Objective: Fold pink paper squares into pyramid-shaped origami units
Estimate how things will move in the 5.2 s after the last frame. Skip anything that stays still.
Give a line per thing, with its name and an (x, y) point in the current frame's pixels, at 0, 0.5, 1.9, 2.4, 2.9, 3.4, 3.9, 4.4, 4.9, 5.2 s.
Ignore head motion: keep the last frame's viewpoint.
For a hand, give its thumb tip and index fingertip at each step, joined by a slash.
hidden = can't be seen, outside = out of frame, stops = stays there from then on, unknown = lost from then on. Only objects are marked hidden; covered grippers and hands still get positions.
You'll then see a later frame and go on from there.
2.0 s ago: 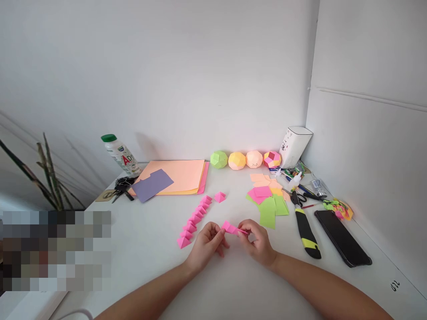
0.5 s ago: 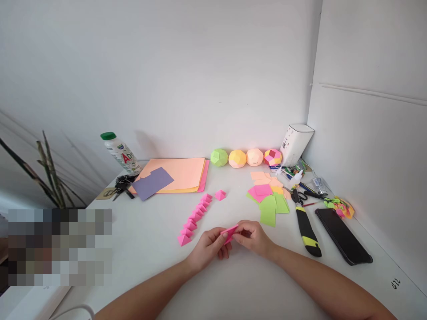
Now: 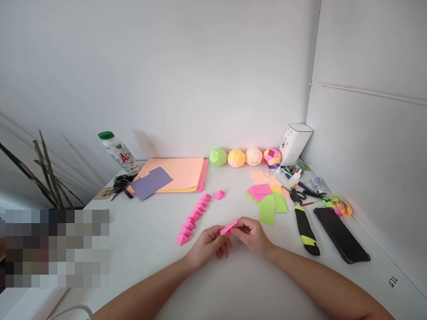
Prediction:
left hand: (230, 230)/(232, 237) (231, 231)/(232, 238) (232, 232)/(232, 240) (232, 231)/(230, 239) (230, 230)/(230, 237) (231, 232)/(229, 240) (228, 243)/(228, 243) (229, 237)/(226, 241) (230, 243)/(229, 244) (231, 241)/(228, 243)
right hand: (232, 229)/(232, 233) (232, 228)/(234, 232) (230, 228)/(233, 233) (232, 227)/(233, 222) (230, 228)/(231, 234) (230, 228)/(232, 235) (233, 240)/(236, 241) (237, 235)/(238, 235) (235, 241)/(237, 240) (236, 239)/(237, 237)

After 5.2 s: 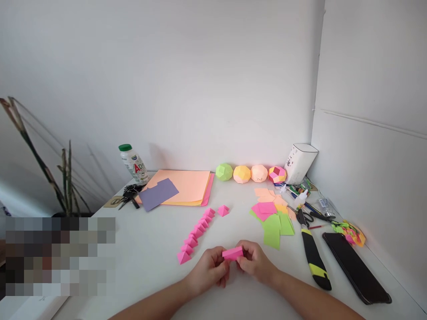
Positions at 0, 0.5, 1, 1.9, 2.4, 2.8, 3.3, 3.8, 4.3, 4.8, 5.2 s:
pink paper square: (232, 253) (235, 251) (235, 248) (234, 251) (231, 251) (232, 256) (233, 268) (229, 259) stops
left hand: (232, 266)/(230, 267) (230, 250)/(225, 259) (228, 247)/(223, 256) (233, 258)/(230, 260) (228, 248)/(222, 261) (228, 248)/(224, 263) (232, 262)/(230, 259) (232, 263)/(236, 249) (231, 260)/(237, 259) (231, 260)/(237, 263) (231, 260)/(235, 267)
right hand: (238, 263)/(239, 261) (238, 259)/(238, 259) (237, 256)/(238, 260) (238, 246)/(239, 264) (239, 263)/(234, 237) (237, 255)/(237, 263) (234, 262)/(244, 271) (234, 258)/(234, 264) (234, 257)/(235, 254) (234, 256)/(235, 258) (234, 256)/(236, 260)

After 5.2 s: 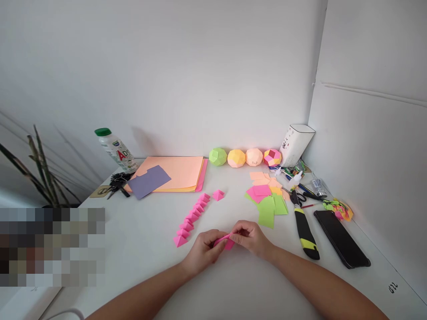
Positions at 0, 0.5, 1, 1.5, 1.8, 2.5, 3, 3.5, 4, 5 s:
left hand: (227, 239)/(232, 245) (228, 239)/(230, 247) (229, 236)/(230, 242) (231, 237)/(230, 234) (229, 236)/(226, 236) (229, 235)/(222, 241) (221, 228)/(216, 237) (227, 236)/(224, 242) (219, 229)/(217, 235) (222, 229)/(217, 236)
right hand: (230, 235)/(232, 238) (230, 236)/(232, 241) (229, 237)/(225, 236) (229, 237)/(223, 233) (229, 237)/(221, 234) (229, 237)/(225, 240) (231, 233)/(227, 236) (229, 237)/(225, 241) (231, 234)/(228, 239) (233, 231)/(235, 230)

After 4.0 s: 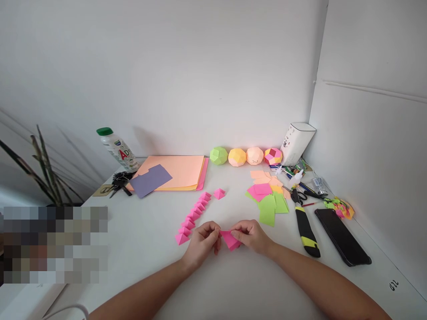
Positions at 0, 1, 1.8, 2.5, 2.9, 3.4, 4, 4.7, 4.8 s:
left hand: (221, 227)/(219, 233) (223, 227)/(219, 234) (225, 227)/(220, 223) (224, 234)/(226, 236) (225, 238)/(232, 225) (226, 235)/(232, 231) (227, 236)/(232, 238) (226, 236)/(231, 241) (226, 236)/(231, 241)
right hand: (232, 232)/(230, 237) (234, 229)/(236, 228) (234, 228)/(232, 230) (230, 240)/(230, 235) (230, 239)/(236, 239) (232, 234)/(238, 236) (232, 233)/(234, 232) stops

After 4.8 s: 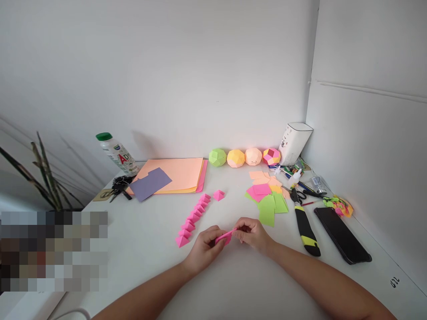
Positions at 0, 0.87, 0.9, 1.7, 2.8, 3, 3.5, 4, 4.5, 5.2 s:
left hand: (226, 238)/(231, 242) (226, 238)/(231, 242) (226, 239)/(232, 242) (227, 234)/(229, 240) (224, 237)/(224, 245) (220, 232)/(218, 240) (225, 239)/(225, 244) (221, 232)/(218, 238) (223, 237)/(221, 242) (220, 227)/(219, 233)
right hand: (233, 234)/(234, 234) (235, 231)/(231, 232) (234, 234)/(230, 231) (232, 235)/(228, 236) (230, 238)/(229, 240) (231, 235)/(230, 238) (231, 240)/(233, 242) (237, 231)/(238, 231) (234, 239)/(236, 243) (237, 224)/(240, 228)

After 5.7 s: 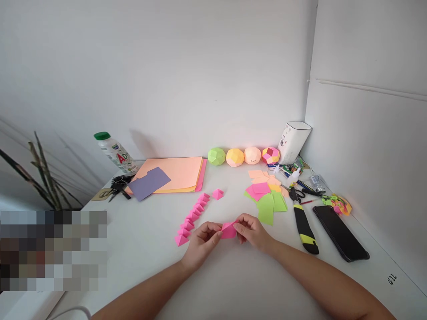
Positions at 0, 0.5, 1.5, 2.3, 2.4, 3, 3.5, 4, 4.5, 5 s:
left hand: (222, 231)/(221, 233) (227, 240)/(230, 229) (228, 236)/(228, 243) (223, 235)/(228, 227) (223, 236)/(229, 225) (225, 235)/(230, 229) (227, 233)/(229, 239) (227, 236)/(235, 234) (227, 237)/(235, 237) (227, 238)/(230, 247)
right hand: (234, 224)/(237, 230) (233, 233)/(239, 236) (234, 225)/(234, 231) (229, 236)/(234, 239) (229, 237)/(234, 239) (231, 235)/(236, 238) (232, 233)/(234, 230) (231, 233)/(230, 232) (232, 232)/(231, 232) (231, 235)/(232, 236)

